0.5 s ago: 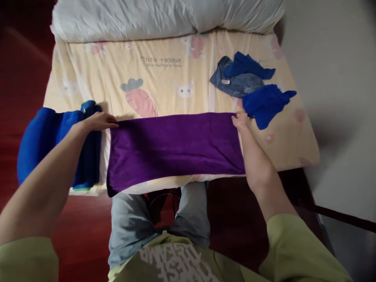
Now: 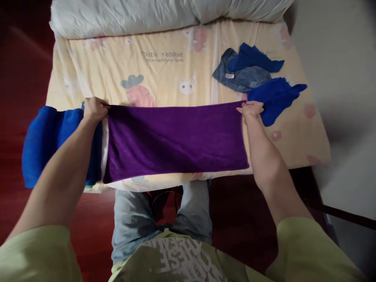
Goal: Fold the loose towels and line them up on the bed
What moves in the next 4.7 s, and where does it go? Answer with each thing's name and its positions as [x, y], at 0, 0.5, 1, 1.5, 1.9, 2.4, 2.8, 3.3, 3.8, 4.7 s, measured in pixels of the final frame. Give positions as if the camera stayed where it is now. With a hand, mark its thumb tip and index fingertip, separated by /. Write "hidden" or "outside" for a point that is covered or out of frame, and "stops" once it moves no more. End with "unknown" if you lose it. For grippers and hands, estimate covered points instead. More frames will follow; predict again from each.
right hand: [243, 101]/[244, 103] [228, 107]/[234, 101] [212, 131]/[217, 119] [229, 150]/[236, 140] [223, 167]/[232, 156] [183, 207]/[180, 202] [176, 186]/[175, 183] [178, 170]/[176, 170] [178, 169]/[177, 166] [178, 165]/[175, 164]

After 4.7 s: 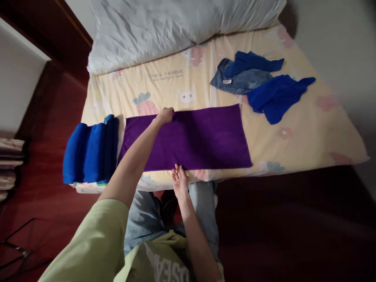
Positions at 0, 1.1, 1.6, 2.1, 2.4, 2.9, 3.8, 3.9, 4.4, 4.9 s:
purple towel: [183, 139] [180, 140] [179, 138] [167, 153] [130, 159] [93, 196] [71, 203] [76, 209] [116, 239] [134, 133]
left hand: [172, 115]/[174, 114] [178, 105]/[177, 103] [175, 102]/[174, 99] [116, 79]/[109, 78] outside unknown
right hand: [180, 167]/[178, 166] [182, 169]/[180, 168] [185, 172]/[183, 169] [219, 182]/[218, 179] unknown

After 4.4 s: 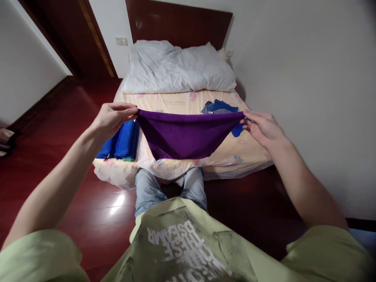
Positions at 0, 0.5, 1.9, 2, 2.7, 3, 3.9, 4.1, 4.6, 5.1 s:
purple towel: [185, 134] [181, 114] [177, 145] [177, 145] [177, 145] [177, 146] [177, 142] stops
left hand: [137, 112]/[135, 109] [147, 91]/[143, 89] [154, 162]/[153, 161] [154, 162]/[152, 161] [156, 165]/[157, 162] [155, 166]/[160, 161] [155, 158]/[156, 157] [155, 156]/[156, 155] [154, 153]/[154, 154] [153, 151]/[154, 152]
right hand: [241, 111]/[244, 116] [217, 93]/[221, 97] unknown

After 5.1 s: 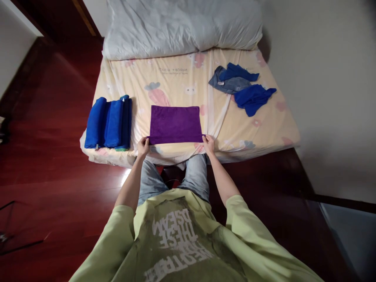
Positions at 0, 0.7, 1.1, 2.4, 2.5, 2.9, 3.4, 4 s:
left hand: [148, 138]/[149, 138] [149, 136]/[150, 137] [149, 137]/[150, 137] [151, 140]/[150, 138] [151, 140]/[150, 138] [153, 141]/[156, 137] [156, 145]/[157, 136] [153, 141]/[154, 136]
right hand: [203, 134]/[202, 136] [203, 133]/[202, 136] [203, 133]/[202, 135] [202, 135]/[204, 135] [203, 136]/[203, 136] [202, 138]/[197, 135] [197, 144]/[198, 135] [202, 142]/[198, 134]

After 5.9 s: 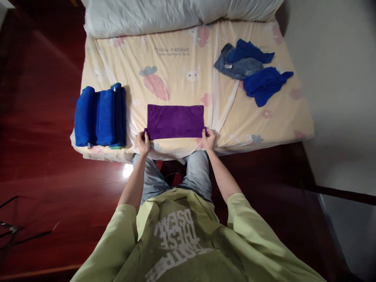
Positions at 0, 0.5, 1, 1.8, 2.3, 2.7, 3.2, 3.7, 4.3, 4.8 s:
purple towel: [176, 121] [176, 122] [175, 122] [175, 121] [176, 124] [176, 127] [176, 127] [175, 126] [176, 125] [175, 132]
left hand: [146, 132]/[146, 134] [147, 132]/[146, 132] [149, 134]/[151, 132] [151, 135]/[151, 130] [146, 132]/[147, 134] [146, 132]/[147, 137] [147, 132]/[147, 134] [146, 129]/[144, 128] [153, 136]/[157, 128] [149, 140]/[156, 133]
right hand: [204, 129]/[203, 133] [204, 131]/[206, 131] [205, 132]/[200, 129] [204, 136]/[201, 128] [207, 130]/[206, 134] [207, 129]/[206, 134] [205, 128]/[205, 131] [204, 128]/[205, 130] [202, 134]/[197, 127] [202, 138]/[197, 133]

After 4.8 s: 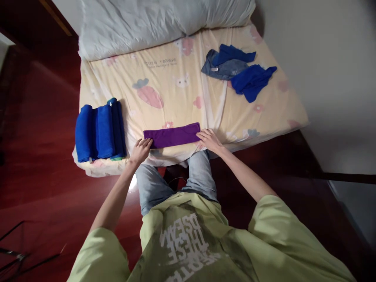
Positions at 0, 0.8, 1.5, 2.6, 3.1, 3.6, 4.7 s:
purple towel: [172, 136] [174, 141] [174, 137] [173, 137] [174, 137] [172, 136] [107, 136]
left hand: [149, 147]/[155, 140] [146, 152]/[152, 147] [149, 142]/[147, 136] [147, 145]/[146, 146] [153, 143]/[153, 136] [161, 144]/[160, 132] [109, 167]/[112, 159]
right hand: [199, 139]/[194, 135] [203, 143]/[197, 140] [196, 132]/[198, 133] [197, 132]/[199, 131] [196, 133]/[198, 125] [191, 141]/[183, 132] [109, 104]/[108, 106]

